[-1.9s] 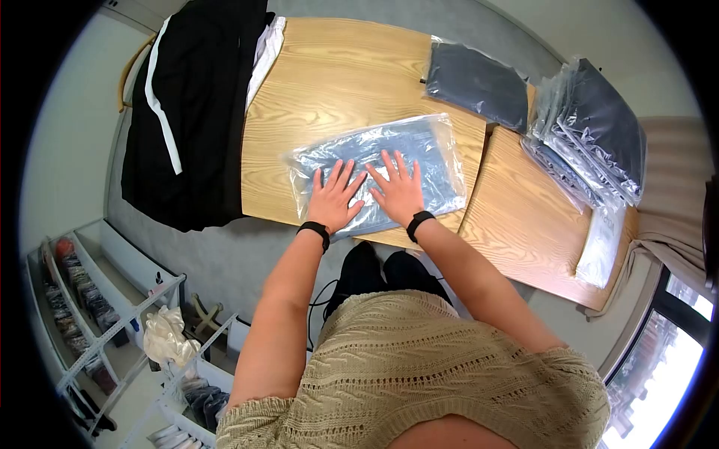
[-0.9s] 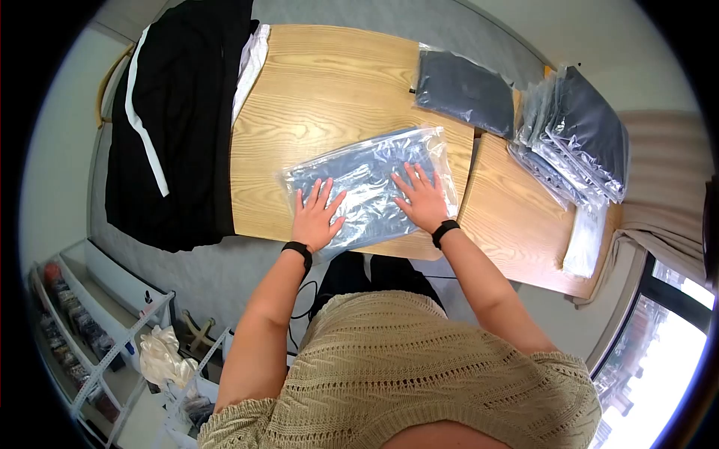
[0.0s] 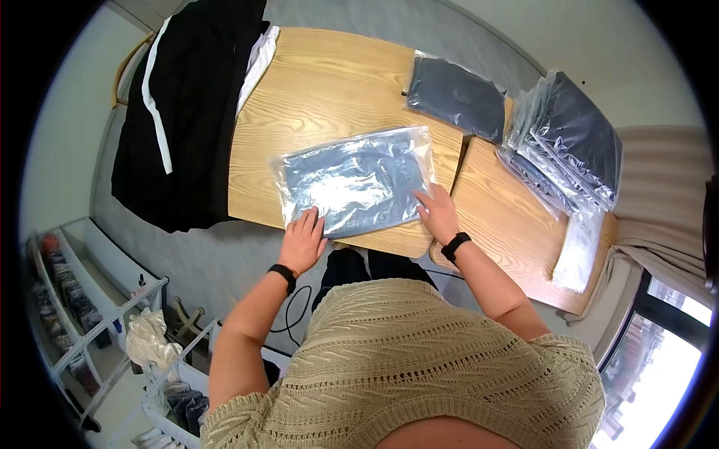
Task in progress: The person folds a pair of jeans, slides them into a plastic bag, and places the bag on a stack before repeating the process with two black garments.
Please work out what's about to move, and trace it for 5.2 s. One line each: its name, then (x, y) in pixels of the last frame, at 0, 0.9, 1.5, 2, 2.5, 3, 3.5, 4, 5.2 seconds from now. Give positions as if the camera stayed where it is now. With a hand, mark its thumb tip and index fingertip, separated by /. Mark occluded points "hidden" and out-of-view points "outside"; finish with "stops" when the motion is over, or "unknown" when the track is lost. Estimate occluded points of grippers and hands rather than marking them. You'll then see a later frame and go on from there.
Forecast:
blue jeans in a clear plastic bag: (357, 183) (353, 178) (336, 146) (358, 184) (358, 184) (360, 181) (359, 176) (361, 177) (418, 222)
left hand: (318, 237)/(325, 217) (270, 200)/(274, 175) (289, 180)/(282, 165) (304, 189)/(294, 187) (310, 224)/(299, 218) (324, 208)/(314, 182) (346, 197)/(348, 170) (345, 195)/(349, 168) (337, 225)/(335, 209)
right hand: (418, 205)/(415, 190) (426, 189)/(431, 161) (397, 146)/(404, 137) (411, 183)/(427, 165) (417, 219)/(431, 183) (398, 206)/(402, 181) (377, 186)/(377, 162) (377, 186)/(378, 162) (487, 251)/(482, 229)

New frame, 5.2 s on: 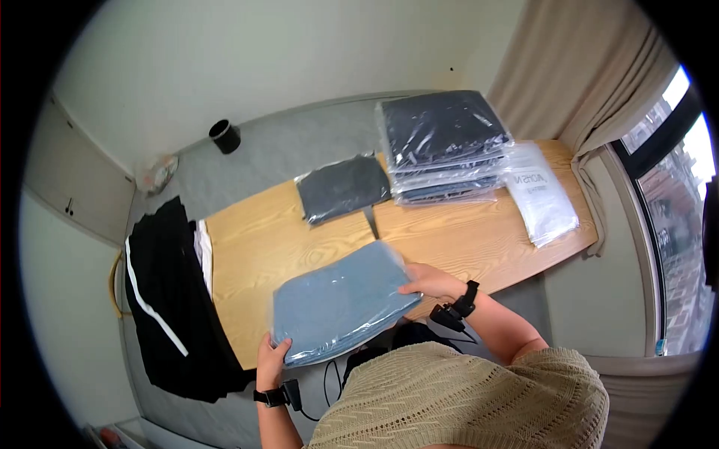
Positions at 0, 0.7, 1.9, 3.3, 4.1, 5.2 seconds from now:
blue jeans in a clear plastic bag: (340, 303) (451, 107) (441, 120) stops
black hoodie with white sleeve stripes: (171, 301) (171, 301) (171, 301) (169, 309) (307, 309) (378, 296)
left hand: (289, 336)/(286, 327) (405, 123)/(394, 114) (260, 310)/(248, 300) (234, 291)/(236, 295) (288, 316)/(262, 316) (95, 233)/(92, 195)
right hand: (401, 287)/(390, 274) (509, 117)/(506, 110) (500, 188)/(496, 182) (330, 302)/(329, 300) (403, 288)/(396, 285) (569, 251)/(570, 229)

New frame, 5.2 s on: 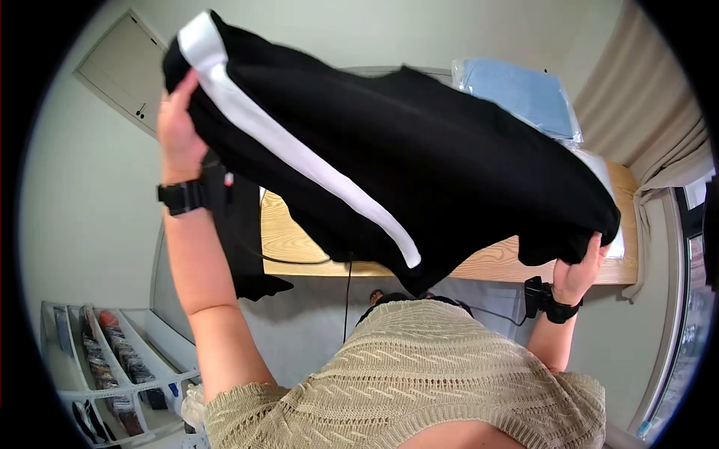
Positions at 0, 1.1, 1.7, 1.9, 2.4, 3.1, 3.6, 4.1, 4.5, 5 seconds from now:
black hoodie with white sleeve stripes: (393, 163) (307, 190) (356, 184) (404, 198) (439, 210) (337, 174) (349, 198) (350, 200) (325, 181) (351, 196)
left hand: (195, 73)/(201, 53) (292, 213)/(309, 189) (332, 214)/(335, 193) (351, 225)/(354, 207) (360, 200)/(360, 189) (178, 177)/(181, 173) (292, 170)/(292, 166) (335, 234)/(331, 239) (284, 124)/(297, 124) (288, 246)/(291, 223)
right hand: (595, 231)/(601, 211) (337, 167)/(317, 162) (455, 126)/(465, 110) (521, 134)/(530, 123) (562, 154)/(569, 149) (551, 153)/(549, 147) (423, 180)/(428, 175) (342, 268)/(351, 255) (346, 118)/(349, 124) (410, 184)/(426, 179)

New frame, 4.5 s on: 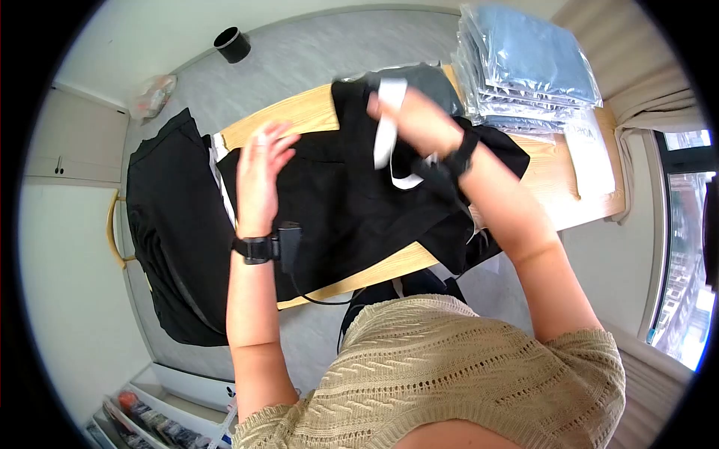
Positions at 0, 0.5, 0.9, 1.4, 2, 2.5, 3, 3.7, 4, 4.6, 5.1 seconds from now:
black hoodie with white sleeve stripes: (354, 202) (360, 190) (356, 183) (366, 180) (376, 188) (386, 190) (385, 196) (368, 194) (368, 190) (356, 190) (351, 191)
left hand: (265, 134)/(282, 125) (301, 277)/(295, 248) (309, 291)/(307, 261) (294, 288)/(291, 276) (286, 291)/(286, 286) (285, 291)/(285, 287) (303, 314)/(302, 289) (274, 258)/(268, 264) (265, 261)/(259, 268) (238, 181)/(236, 188) (233, 183)/(232, 189)
right hand: (374, 103)/(372, 110) (432, 163)/(446, 150) (425, 93)/(444, 73) (455, 228)/(468, 227) (498, 229)/(499, 238) (559, 164)/(559, 167) (497, 206)/(505, 209) (495, 215)/(495, 226) (487, 222)/(497, 232) stops

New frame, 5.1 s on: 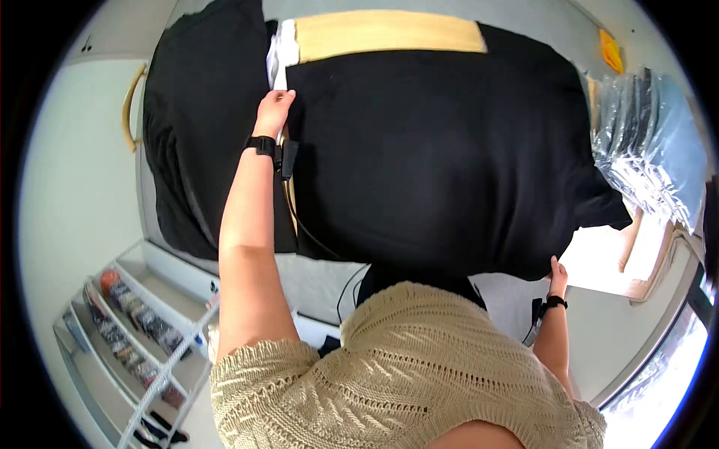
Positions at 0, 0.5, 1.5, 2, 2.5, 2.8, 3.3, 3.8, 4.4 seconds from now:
black hoodie with white sleeve stripes: (440, 157) (439, 161) (472, 171) (486, 195) (503, 228) (464, 221) (454, 202) (452, 166) (514, 204)
left hand: (293, 89)/(288, 95) (307, 237)/(297, 241) (319, 249)/(320, 234) unknown
right hand: (553, 254)/(550, 266) (551, 255)/(549, 266) (511, 277)/(513, 278) unknown

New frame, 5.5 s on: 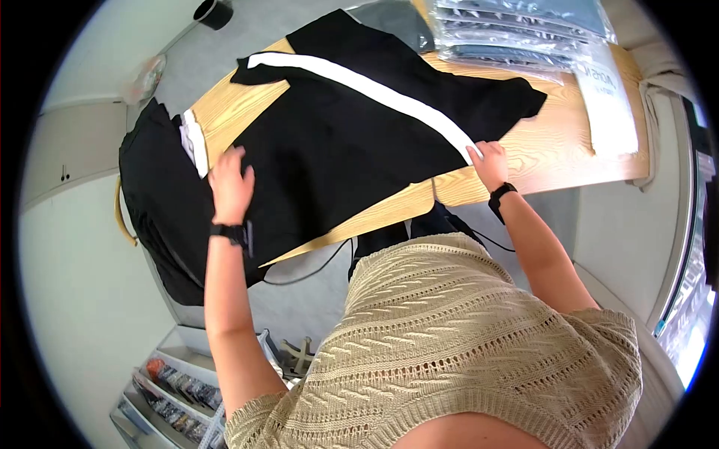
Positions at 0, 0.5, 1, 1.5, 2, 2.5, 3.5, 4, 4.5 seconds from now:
black hoodie with white sleeve stripes: (354, 135) (332, 150) (346, 138) (360, 127) (349, 145) (324, 161) (306, 165) (304, 166) (283, 151)
left hand: (249, 167)/(242, 148) (267, 251)/(253, 230) (255, 89)/(259, 76) (270, 66)/(268, 58) (223, 214)/(224, 211) (228, 241)/(228, 232) (247, 237)/(239, 227) (236, 226)/(235, 229) (194, 199)/(190, 192)
right hand: (470, 145)/(476, 145) (473, 144)/(484, 147) (476, 155)/(479, 145) (472, 154)/(479, 145) (478, 157)/(482, 152) (480, 156)/(481, 150) (350, 168)/(344, 155) (329, 157)/(335, 152) (318, 48)/(320, 54)

